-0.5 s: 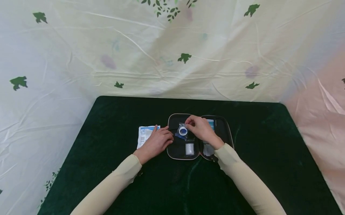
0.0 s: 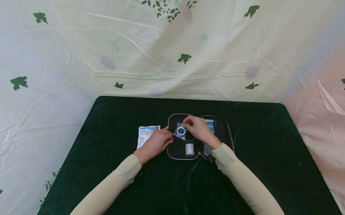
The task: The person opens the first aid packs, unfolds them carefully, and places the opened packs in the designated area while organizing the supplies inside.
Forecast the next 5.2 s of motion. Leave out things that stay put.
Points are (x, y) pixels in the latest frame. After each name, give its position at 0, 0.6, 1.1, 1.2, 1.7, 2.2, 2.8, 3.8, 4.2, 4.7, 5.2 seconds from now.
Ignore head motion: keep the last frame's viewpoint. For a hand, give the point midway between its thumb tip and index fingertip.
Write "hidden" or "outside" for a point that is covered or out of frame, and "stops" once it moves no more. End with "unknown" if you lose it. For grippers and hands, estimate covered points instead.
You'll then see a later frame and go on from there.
tape roll in clear plastic bag: (181, 131) (179, 142) (179, 143) (178, 145) (178, 148) stops
white and blue first aid packet: (147, 136) (147, 136) (147, 136) (147, 136) (147, 136) (147, 136) (147, 136) (152, 138) (152, 141) (155, 137) (168, 131)
left hand: (174, 142) (174, 142) (180, 142) (182, 144) (182, 149) (182, 150) (182, 150) (155, 133) (153, 133) (156, 131) (167, 127)
right hand: (184, 124) (180, 134) (185, 133) (186, 134) (189, 147) stops

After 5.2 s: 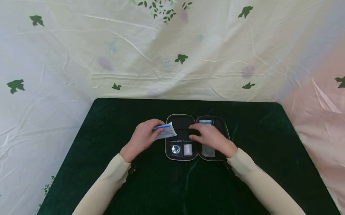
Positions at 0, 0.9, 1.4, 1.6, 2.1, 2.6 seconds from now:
white and blue first aid packet: (165, 131) (176, 132) (180, 136) (181, 136) (183, 138) hidden
left hand: (165, 127) (176, 133) (179, 141) (181, 141) (184, 143) unknown
right hand: (189, 133) (187, 127) stops

